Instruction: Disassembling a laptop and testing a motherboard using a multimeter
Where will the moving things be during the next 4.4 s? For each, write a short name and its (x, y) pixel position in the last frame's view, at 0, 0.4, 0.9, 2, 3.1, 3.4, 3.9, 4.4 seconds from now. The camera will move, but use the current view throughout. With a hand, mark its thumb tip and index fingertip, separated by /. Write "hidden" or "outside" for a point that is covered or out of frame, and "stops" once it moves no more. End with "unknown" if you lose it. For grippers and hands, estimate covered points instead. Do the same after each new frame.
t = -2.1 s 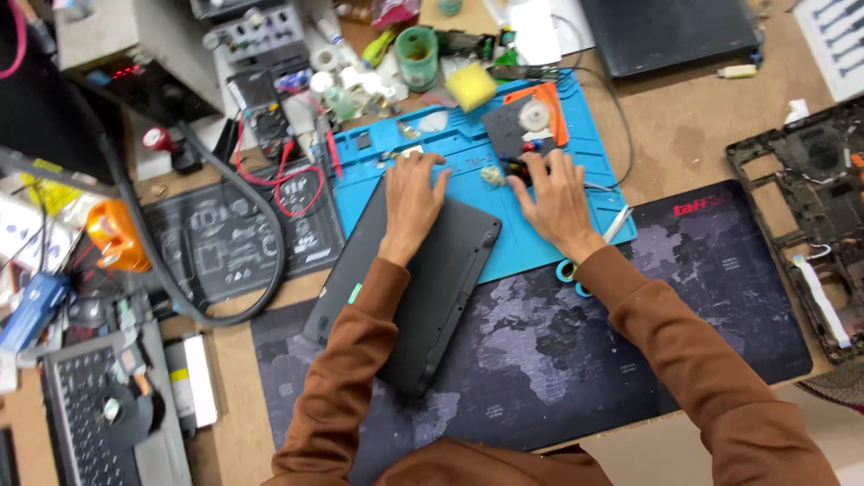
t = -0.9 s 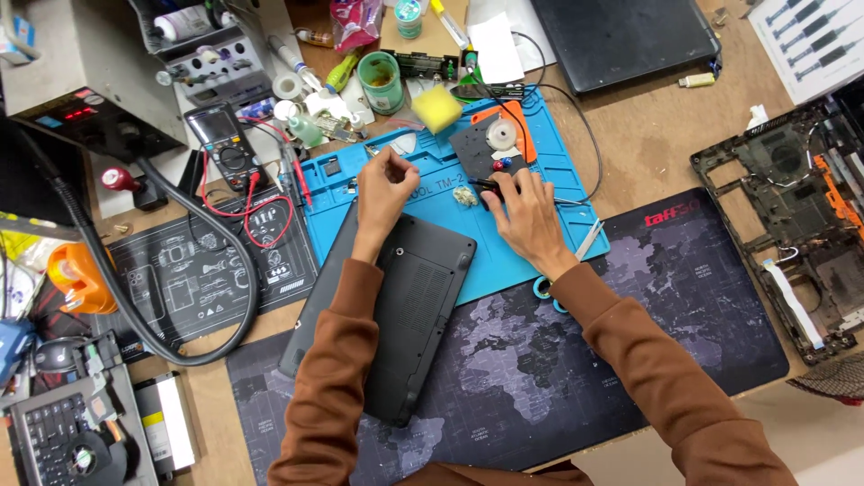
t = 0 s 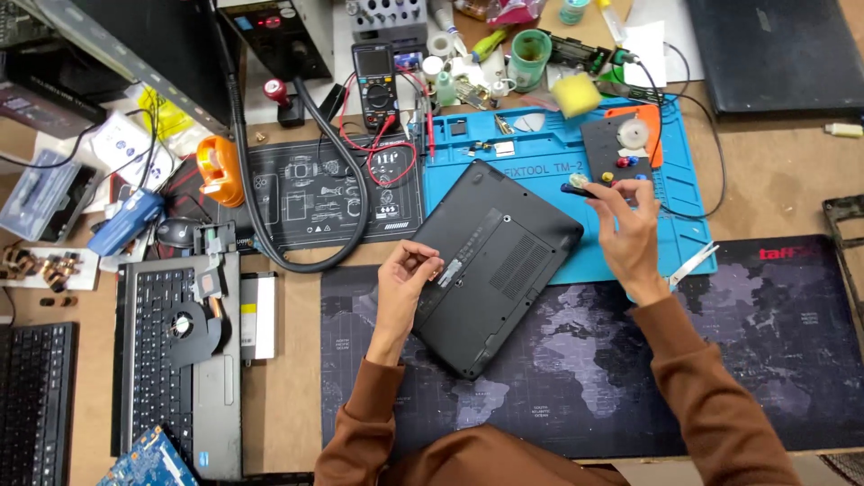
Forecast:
red Acer laptop with black underside: (489, 267) (489, 267) (489, 267) (489, 267) (471, 266) (477, 266) (473, 266) (442, 252)
black precision screwdriver with blue cap: (614, 200) (537, 254) (506, 264) (508, 266) (599, 221) (610, 220) (648, 223) (676, 236)
left hand: (438, 257)/(432, 253) (418, 279)/(409, 272) (403, 284)/(400, 271) (415, 291)/(409, 281) (472, 229)/(421, 202) (473, 221)/(414, 207) (449, 219)/(424, 230) (388, 221)/(373, 243)
right hand: (592, 197)/(588, 188) (554, 249)/(565, 243) (529, 256)/(537, 248) (529, 256)/(537, 252) (624, 219)/(697, 199) (631, 217)/(708, 202) (673, 223)/(763, 213) (705, 237)/(808, 232)

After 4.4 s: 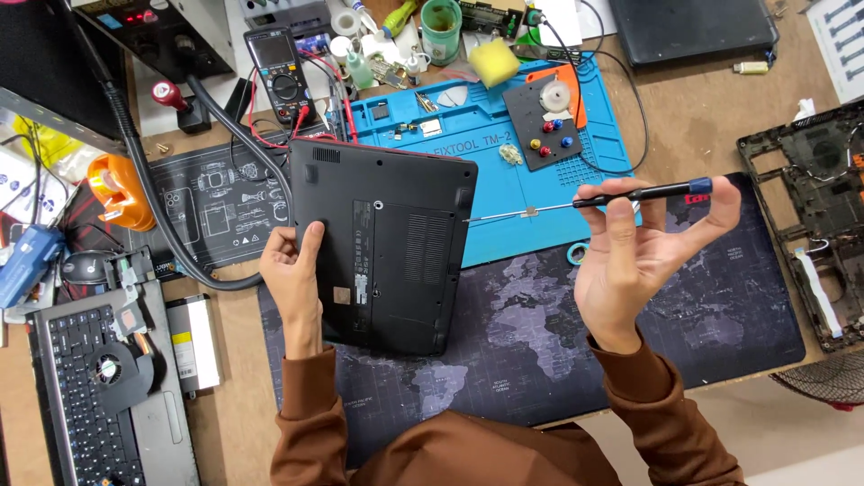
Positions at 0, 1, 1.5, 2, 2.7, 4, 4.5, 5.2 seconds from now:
red Acer laptop with black underside: (381, 246) (418, 256) stops
black precision screwdriver with blue cap: (594, 201) (563, 189) (522, 190) (521, 192) (507, 198) (509, 190) (530, 182) (577, 167)
left hand: (315, 223)/(303, 247) (374, 202)/(357, 222) (380, 193)/(348, 217) (376, 199)/(345, 224) (505, 215)/(504, 188) (506, 210)/(509, 213) (512, 252)/(510, 190) (469, 119)/(471, 117)
right hand: (621, 199)/(710, 182) (560, 193)/(610, 171) (523, 194)/(540, 171) (524, 197)/(540, 175) (503, 207)/(521, 188) (511, 196)/(515, 180) (522, 191)/(526, 172) (532, 183)/(539, 158)

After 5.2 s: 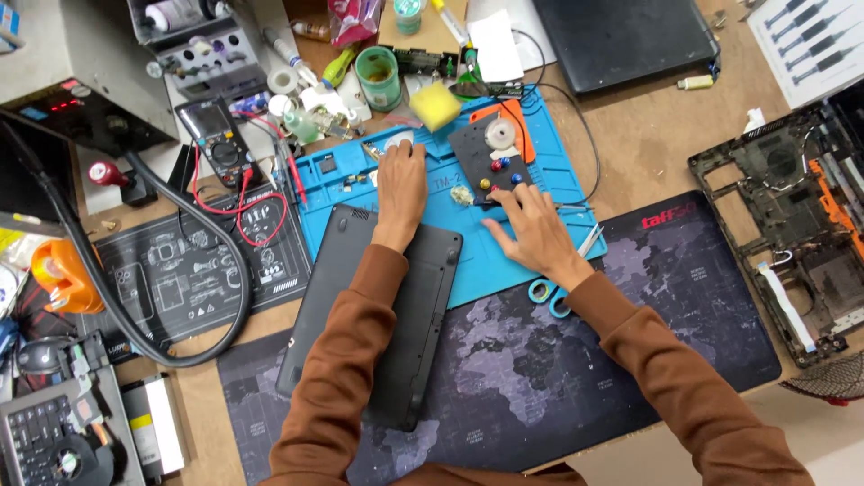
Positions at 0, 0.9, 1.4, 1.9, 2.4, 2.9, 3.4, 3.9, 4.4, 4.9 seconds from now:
black precision screwdriver with blue cap: (529, 203) (533, 204) (520, 206) (445, 322) (416, 316) (406, 323) (410, 321) (410, 318) (402, 323) (391, 340)
left hand: (419, 160)/(420, 159) (422, 160)/(420, 159) (381, 248)/(384, 237) (342, 333)/(337, 326) (334, 355)/(324, 341) (327, 366)/(320, 349) (324, 368)/(326, 354) (327, 361)/(330, 347) (323, 362)/(325, 347) (314, 370)/(309, 348)
right hand: (487, 222)/(491, 197) (487, 220)/(492, 197) (494, 210)/(487, 201) (432, 326)/(439, 314) (435, 308)/(444, 297) (426, 312)/(433, 302) (431, 310)/(437, 298) (429, 308)/(435, 296) (410, 315)/(426, 308) (403, 343)/(401, 330)

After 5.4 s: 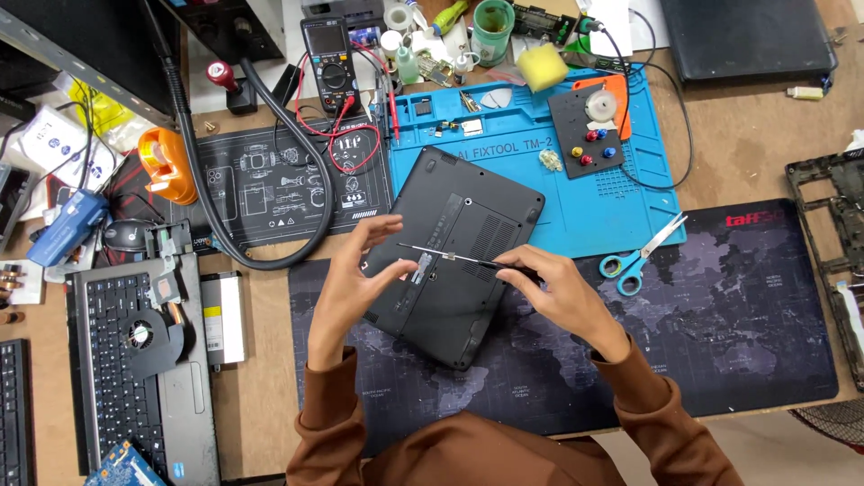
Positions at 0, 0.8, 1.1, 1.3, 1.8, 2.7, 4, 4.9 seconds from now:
red Acer laptop with black underside: (448, 255) (448, 255) (447, 257) (447, 257) (444, 256) (434, 270) (440, 267) (446, 266)
black precision screwdriver with blue cap: (481, 263) (498, 233) (519, 219) (532, 220) (572, 203) (617, 217) (558, 205) (477, 182)
left hand: (417, 268)/(400, 220) (424, 231)/(392, 188) (436, 206)/(400, 179) (413, 183)/(384, 175) (392, 183)/(385, 194) (363, 218)/(355, 222) (382, 196)/(375, 207) (417, 187)/(393, 199)
right hand: (503, 269)/(493, 263) (519, 246)/(511, 245) (532, 236)/(517, 236) (537, 234)/(523, 236) (569, 221)/(551, 228) (596, 245)/(579, 256) (565, 221)/(555, 211) (481, 186)/(487, 168)

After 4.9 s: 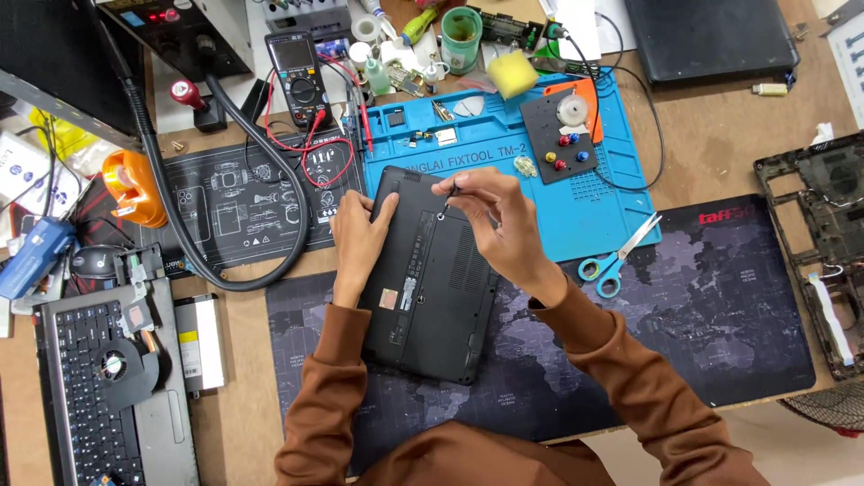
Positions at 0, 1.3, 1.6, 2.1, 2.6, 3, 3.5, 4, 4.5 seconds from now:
red Acer laptop with black underside: (429, 274) (430, 275) (429, 274) (428, 273) (427, 272) (427, 274) (430, 285) (473, 201) (540, 210)
black precision screwdriver with blue cap: (451, 193) (442, 189) (445, 189) (426, 185) (524, 195) (525, 186) stops
left hand: (396, 197)/(372, 210) (397, 197)/(372, 210) (396, 196)/(371, 210) (397, 196)/(372, 210) (400, 215)/(372, 210) (387, 217)/(369, 208) (386, 240)/(369, 215) (377, 195)/(360, 187) (487, 153)/(442, 121)
right hand: (455, 196)/(460, 179) (446, 183)/(441, 159) (453, 177)/(452, 165) (424, 195)/(425, 170) (520, 193)/(511, 182) (516, 214)/(510, 198) (518, 217)/(506, 191) (558, 297)/(543, 255) (572, 334)/(605, 296)

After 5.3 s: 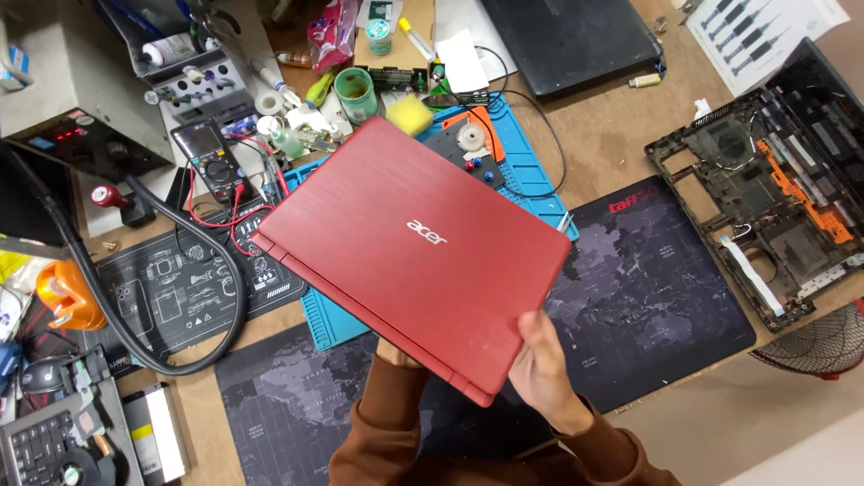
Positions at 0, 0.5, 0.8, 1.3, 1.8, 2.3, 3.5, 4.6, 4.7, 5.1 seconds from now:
red Acer laptop with black underside: (414, 254) (515, 144) (569, 106) (593, 87) (593, 18) outside outside (574, 10) stops
left hand: (426, 184)/(436, 139) (457, 159)/(489, 117) (505, 126)/(508, 92) (529, 154)/(529, 132) (544, 164)/(537, 139) (548, 166)/(538, 144) (550, 166)/(546, 152) (553, 185)/(555, 173) (553, 197)/(554, 184) (450, 235)/(457, 224)
right hand: (526, 314)/(502, 278) (600, 233)/(579, 221) (617, 182)/(599, 170) (619, 140)/(622, 138) (628, 57)/(626, 58) (604, 26)/(605, 27) (603, 16)/(583, 66) (553, 136)/(554, 120) (551, 135)/(551, 123) (548, 136)/(549, 126)

